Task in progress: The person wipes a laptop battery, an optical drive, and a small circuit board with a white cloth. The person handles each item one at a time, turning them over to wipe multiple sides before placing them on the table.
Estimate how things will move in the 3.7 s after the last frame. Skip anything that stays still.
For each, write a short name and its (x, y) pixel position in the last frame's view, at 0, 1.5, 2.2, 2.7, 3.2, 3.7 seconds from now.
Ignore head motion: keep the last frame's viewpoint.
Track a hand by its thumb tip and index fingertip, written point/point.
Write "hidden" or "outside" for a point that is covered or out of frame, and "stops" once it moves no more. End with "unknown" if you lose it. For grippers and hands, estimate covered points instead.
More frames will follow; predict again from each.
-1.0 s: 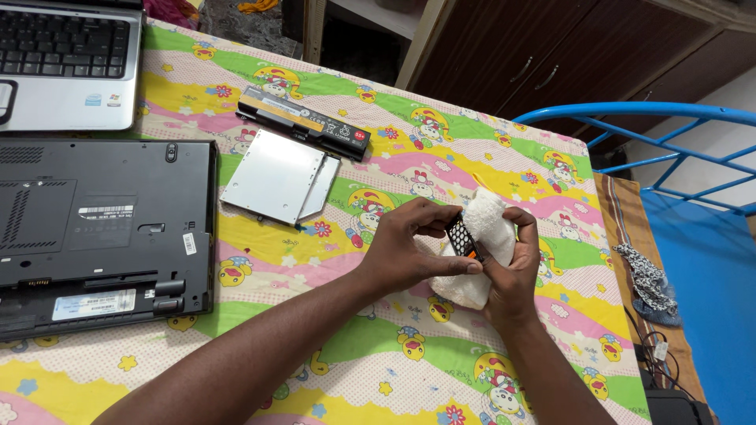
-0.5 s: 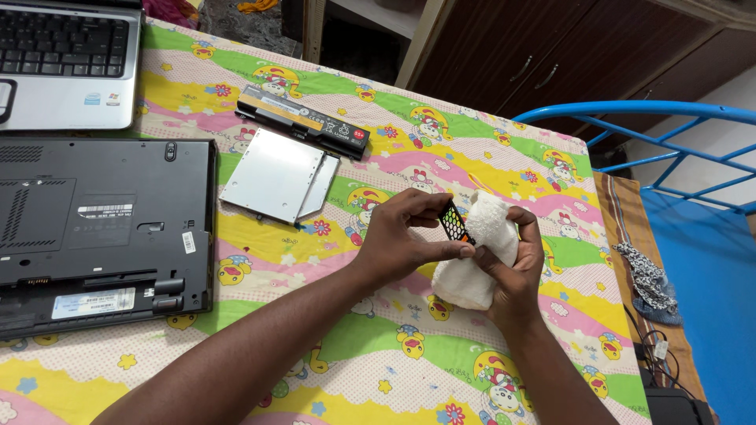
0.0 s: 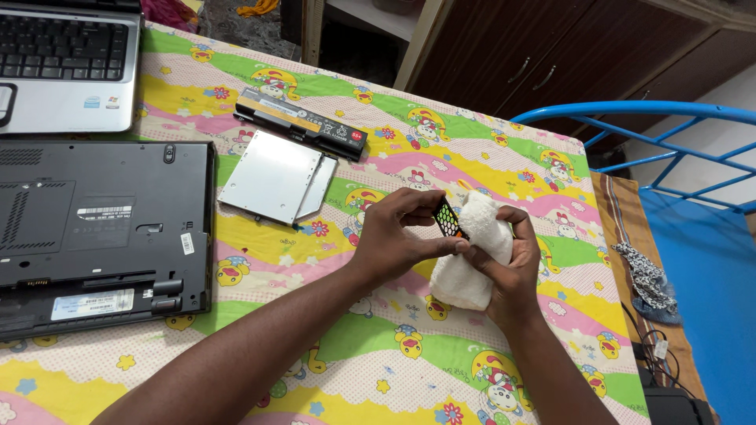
white cloth: (477, 249) (496, 231) (481, 240) (479, 243) (491, 230) (474, 236)
small black perforated laptop part: (449, 221) (445, 222) (445, 237) (442, 241) (460, 245) (450, 224)
left hand: (461, 249)/(443, 198) (455, 251)/(444, 197) (456, 264)/(457, 210) (457, 271)/(459, 210) (458, 261)/(454, 206) (446, 232)/(443, 200)
right hand: (467, 249)/(496, 217) (484, 237)/(521, 211) (472, 254)/(495, 223) (475, 262)/(492, 227) (479, 231)/(514, 210) (471, 236)/(503, 212)

